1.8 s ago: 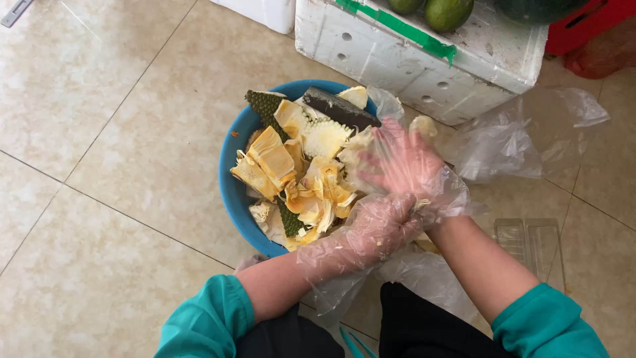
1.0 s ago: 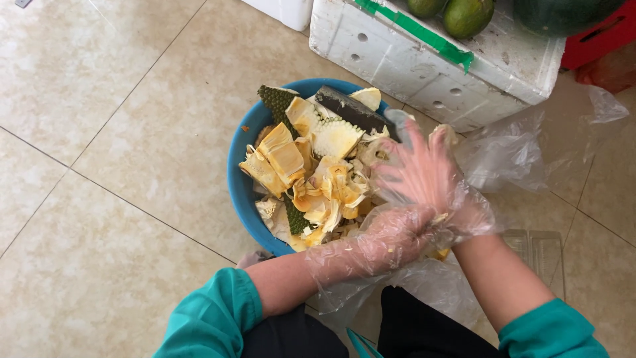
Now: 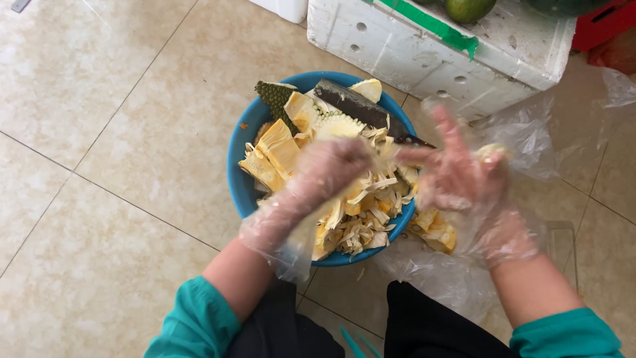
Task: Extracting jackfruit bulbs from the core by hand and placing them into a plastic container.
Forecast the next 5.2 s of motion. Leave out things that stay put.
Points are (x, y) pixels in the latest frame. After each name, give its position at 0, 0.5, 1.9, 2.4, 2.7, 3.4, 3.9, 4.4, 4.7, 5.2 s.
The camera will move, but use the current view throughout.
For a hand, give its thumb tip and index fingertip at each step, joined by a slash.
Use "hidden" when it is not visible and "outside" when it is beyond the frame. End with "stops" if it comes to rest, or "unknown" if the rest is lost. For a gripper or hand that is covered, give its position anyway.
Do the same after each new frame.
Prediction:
yellow jackfruit bulb: (331, 184) (331, 184) (357, 162) (350, 167) (343, 181) (328, 163) (334, 178) (315, 167) stops
left hand: (371, 150)/(368, 170) (228, 125)/(210, 104) (354, 160)/(329, 129) (343, 161)/(336, 139) (327, 165)/(339, 161) (317, 140)/(318, 132) (336, 151)/(338, 145) (294, 144)/(320, 148) (299, 144)/(315, 144) (293, 141)/(323, 146)
right hand: (487, 163)/(430, 108) (388, 208)/(362, 160) (398, 208)/(401, 127) (382, 201)/(374, 142) (411, 186)/(386, 139) (362, 188)/(369, 119) (353, 188)/(361, 162) (384, 169)/(380, 147) (355, 197)/(349, 143) (359, 153)/(363, 149)

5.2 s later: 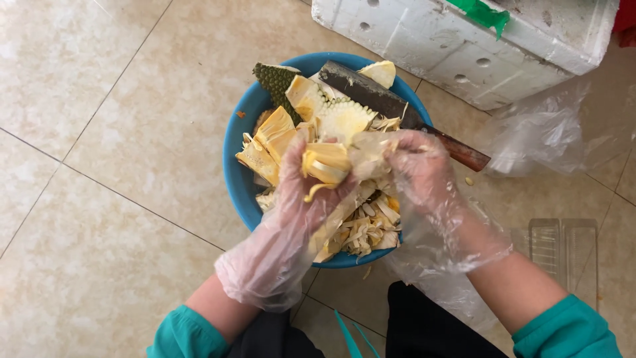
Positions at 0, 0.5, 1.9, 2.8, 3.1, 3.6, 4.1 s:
yellow jackfruit bulb: (326, 163) (349, 157) (359, 181) (353, 168) (357, 167) (343, 157) (350, 175)
left hand: (301, 134)/(334, 139) (334, 147)/(336, 140) (368, 176)/(353, 141) (361, 181)/(350, 150) (346, 173)/(344, 146) (345, 175)/(335, 137) (361, 180)/(350, 149)
right hand: (376, 148)/(380, 143) (369, 150)/(377, 145) (391, 177)/(375, 145) (377, 175)/(371, 156) (388, 166)/(382, 150) (378, 169)/(372, 150) (371, 176)/(369, 155)

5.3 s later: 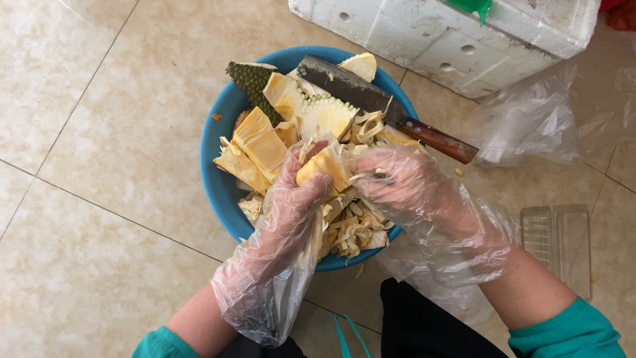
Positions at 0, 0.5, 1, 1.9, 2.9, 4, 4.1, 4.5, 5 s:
yellow jackfruit bulb: (323, 170) (324, 172) (326, 176) (329, 172) (319, 171) (335, 167) (329, 166) (329, 164) (336, 169)
left hand: (336, 177)/(320, 140) (336, 180)/(325, 140) (343, 182)/(329, 146) (336, 185)/(326, 147) (300, 161)/(321, 144) (313, 158)/(325, 147) (311, 153)/(324, 141) (316, 146)/(335, 139) (342, 172)/(341, 152)
right hand: (362, 163)/(354, 158) (362, 173)/(354, 172) (359, 191)/(355, 193) (357, 186)/(354, 167) (384, 180)/(373, 165) (355, 165)/(359, 147) (360, 154)/(365, 140) (360, 170)/(360, 152) (352, 179)/(353, 159)

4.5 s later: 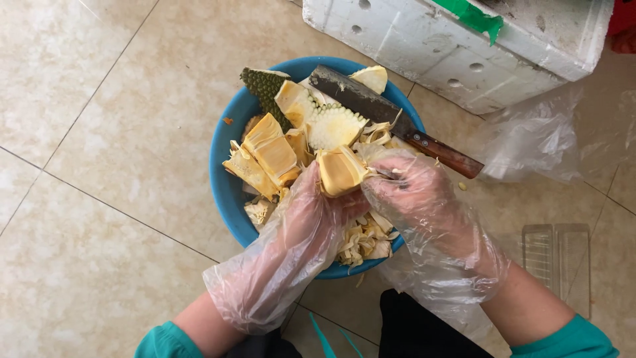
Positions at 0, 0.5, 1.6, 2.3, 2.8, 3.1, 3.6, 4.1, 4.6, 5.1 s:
yellow jackfruit bulb: (340, 171) (346, 176) (345, 179) (342, 188) (339, 178) (342, 175) (343, 177) (347, 181) (350, 186) (349, 189)
left hand: (329, 153)/(346, 147) (352, 180)/(350, 160) (365, 190)/(354, 166) (324, 165)/(345, 167) (320, 163)/(344, 162) (320, 153)/(348, 156) (325, 156)/(351, 155) (329, 168)/(349, 165) (332, 171)/(350, 167) (331, 172)/(352, 171)
right hand: (369, 179)/(370, 161) (361, 187)/(363, 167) (381, 191)/(368, 177) (394, 180)/(388, 171) (384, 187)/(371, 167) (386, 185)/(378, 166) (367, 184)/(370, 176) (378, 192)/(376, 186) (363, 193)/(374, 185) (387, 195)/(380, 192)

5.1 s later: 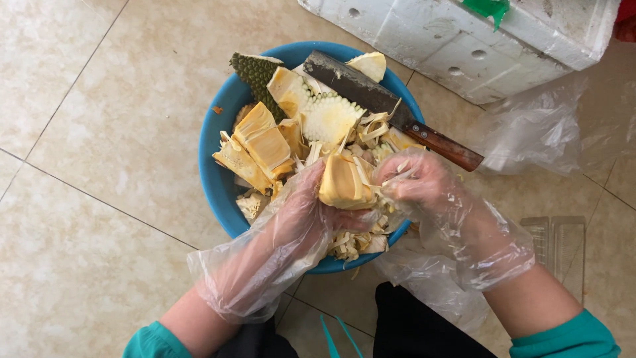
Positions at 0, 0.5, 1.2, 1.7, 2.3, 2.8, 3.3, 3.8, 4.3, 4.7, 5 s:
yellow jackfruit bulb: (346, 182) (352, 184) (352, 195) (347, 183) (355, 191) (347, 195) (321, 173) (298, 161) (319, 142) (291, 150) (315, 147)
left hand: (327, 164)/(349, 164) (346, 173)/(345, 156) (337, 193)/(358, 156) (358, 179)/(362, 189) (359, 226)/(342, 138) (338, 223)/(327, 135) (306, 183)/(315, 130) (277, 166)/(310, 135) (304, 152)/(323, 125) (272, 143)/(317, 131) (286, 144)/(319, 122)
right hand: (386, 188)/(379, 186) (363, 191)/(362, 181) (420, 159)/(415, 139) (388, 160)/(390, 154) (392, 172)/(371, 147) (402, 136)/(389, 107) (404, 205)/(397, 128) (368, 179)/(377, 119) (405, 257)/(391, 190) (412, 221)/(397, 137) (408, 213)/(453, 124)

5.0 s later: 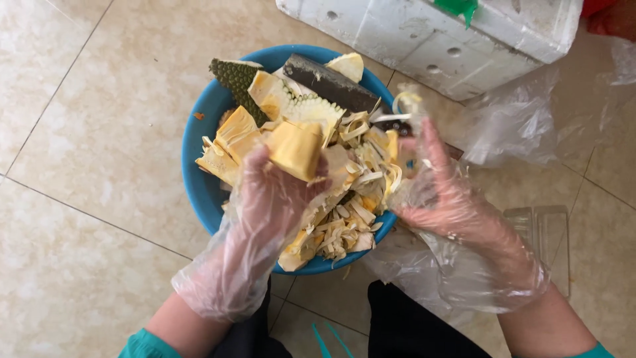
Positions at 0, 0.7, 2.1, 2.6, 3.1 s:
yellow jackfruit bulb: (296, 149) (522, 190) (551, 246) (555, 232) (555, 232)
clear plastic clamshell container: (539, 250) (539, 250) (539, 254) (534, 248) (549, 275)
left hand: (269, 148)/(302, 125) (328, 182)/(357, 167) (386, 260)/(371, 203) (542, 248)/(518, 260) (489, 250)/(488, 250)
right hand: (394, 211)/(431, 122) (510, 218)/(580, 126) (527, 260)/(565, 245) (572, 273)/outside (619, 303)/outside

